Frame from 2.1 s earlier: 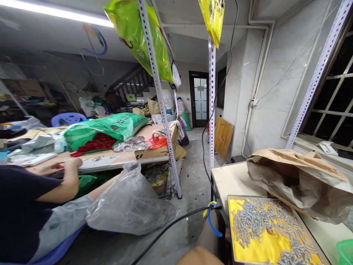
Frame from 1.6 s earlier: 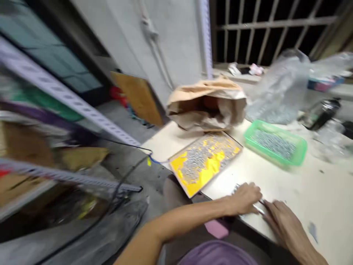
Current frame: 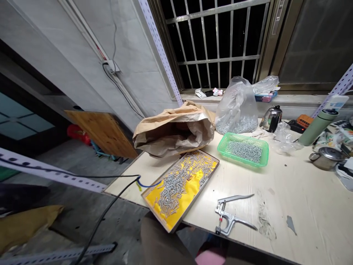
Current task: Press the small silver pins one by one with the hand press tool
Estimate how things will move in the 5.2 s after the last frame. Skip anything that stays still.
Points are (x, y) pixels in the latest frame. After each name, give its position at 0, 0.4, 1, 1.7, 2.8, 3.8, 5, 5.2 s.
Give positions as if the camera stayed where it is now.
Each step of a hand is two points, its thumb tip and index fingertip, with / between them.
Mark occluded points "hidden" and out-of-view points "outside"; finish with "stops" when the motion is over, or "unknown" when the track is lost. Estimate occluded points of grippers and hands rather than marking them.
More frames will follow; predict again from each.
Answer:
silver hand press pliers: (229, 214) (229, 214) (229, 212) (237, 200) (235, 198) (235, 198) (236, 200) (236, 202)
small silver pin: hidden hidden hidden hidden hidden (213, 187) (228, 207) (228, 209)

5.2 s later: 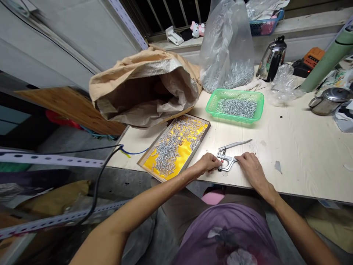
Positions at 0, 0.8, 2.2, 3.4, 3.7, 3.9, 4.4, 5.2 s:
silver hand press pliers: (228, 157) (227, 161) (231, 168) (234, 163) (222, 165) (221, 162) (218, 164) (219, 165)
small silver pin: (221, 163) (221, 170) (222, 175) hidden hidden hidden hidden hidden
left hand: (224, 163)/(216, 168) (224, 171)/(219, 174) (226, 176)/(220, 178) (233, 166)/(234, 161) (241, 179)/(241, 166) (246, 185)/(244, 171) (199, 164)/(203, 158) (190, 143)/(189, 147)
right hand: (241, 160)/(236, 159) (237, 151)/(230, 147) (245, 176)/(242, 153) (238, 166)/(237, 163) (238, 157)/(237, 154) (235, 146)/(235, 147) (202, 173)/(204, 175) (232, 168)/(228, 166)

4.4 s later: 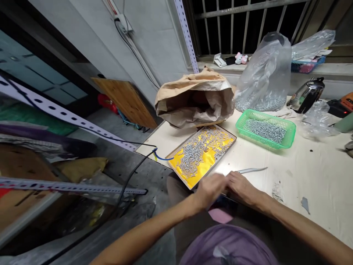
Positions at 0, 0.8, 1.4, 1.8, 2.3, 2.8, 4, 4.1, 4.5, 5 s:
silver hand press pliers: (239, 181) (241, 183) (241, 183) (242, 183) (242, 185) (252, 187) (242, 182) (241, 182) (237, 183) (237, 183)
small silver pin: hidden (216, 152) (231, 189) (232, 190) (230, 190) hidden hidden hidden hidden hidden
left hand: (223, 175)/(227, 171) (216, 153)/(215, 156) (231, 187)/(229, 191) (233, 190)/(227, 193) (230, 189)/(226, 195) (250, 197)/(257, 180) (263, 221)/(262, 202) (261, 221)/(261, 202) (251, 227)/(255, 222) (211, 149)/(211, 152)
right hand: (223, 186)/(223, 188) (256, 190)/(250, 187) (257, 195)/(253, 197) (254, 196)/(255, 179) (256, 192)/(253, 173) (256, 197)/(256, 178) (234, 186)/(234, 186) (228, 188)/(230, 190) (226, 184)/(224, 186) (258, 139)/(254, 134)

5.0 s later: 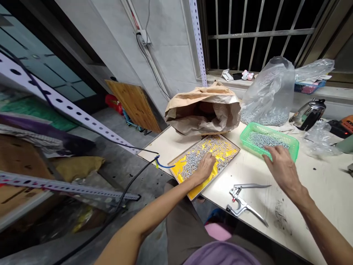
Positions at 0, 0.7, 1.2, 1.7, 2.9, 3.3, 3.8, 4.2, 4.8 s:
silver hand press pliers: (244, 201) (244, 201) (244, 201) (245, 197) (243, 197) (242, 197) (242, 198) (250, 202) (252, 200)
small silver pin: hidden (212, 169) (228, 186) (233, 203) (231, 203) (231, 203) (231, 203) hidden hidden
left hand: (214, 159)/(214, 162) (216, 168)/(211, 170) (230, 187)/(226, 186) (233, 203)/(231, 204) (230, 205)/(226, 206) (231, 205)/(227, 206) (233, 204)/(225, 207) (252, 213)/(258, 196) (254, 206)/(251, 201)
right hand: (263, 154)/(259, 148) (213, 165)/(213, 170) (239, 179)/(234, 174) (257, 212)/(252, 211) (256, 209)/(253, 209) (253, 214)/(254, 183) (254, 209)/(256, 193) (256, 217)/(256, 197) (259, 206)/(257, 207)

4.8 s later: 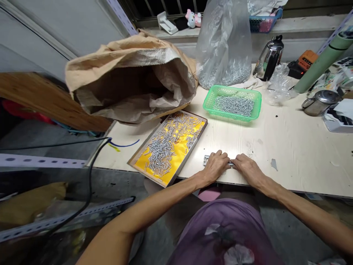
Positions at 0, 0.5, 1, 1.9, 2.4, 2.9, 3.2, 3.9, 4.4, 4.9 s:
silver hand press pliers: (227, 162) (216, 161) (216, 161) (214, 165) (214, 165) (214, 163) (215, 165) stops
small silver pin: hidden hidden hidden (188, 150) (196, 157) (208, 170) stops
left hand: (230, 166)/(227, 163) (241, 186)/(239, 171) (235, 182)/(234, 170) (184, 149)/(184, 152) (194, 156)/(194, 157) (209, 169)/(206, 172) (208, 171)/(206, 174) (207, 173)/(205, 175) (208, 173)/(205, 176) (209, 170)/(207, 171)
right hand: (234, 164)/(232, 166) (231, 147)/(230, 146) (204, 164)/(204, 167) (228, 133)/(221, 130) (229, 170)/(224, 169) (227, 169)/(226, 170) (227, 169)/(226, 170) (228, 169)/(226, 171) (228, 173)/(225, 149) (228, 169)/(227, 157)

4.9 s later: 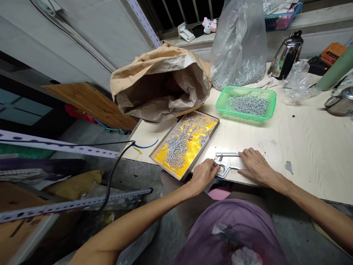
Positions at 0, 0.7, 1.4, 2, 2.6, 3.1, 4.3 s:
silver hand press pliers: (227, 163) (239, 158) (221, 157) (213, 155) (213, 155) (213, 155) (240, 153)
small silver pin: hidden hidden hidden hidden hidden (197, 145) (230, 164)
left hand: (220, 168)/(218, 169) (238, 165)/(237, 160) (253, 182)/(252, 167) (242, 187)/(242, 183) (196, 151)/(197, 152) (197, 147)/(198, 149) (233, 166)/(227, 166)
right hand: (239, 168)/(238, 156) (244, 163)/(245, 161) (243, 140)/(243, 138) (215, 160)/(215, 163) (219, 163)/(221, 162) (242, 120)/(237, 117) (254, 165)/(249, 162)

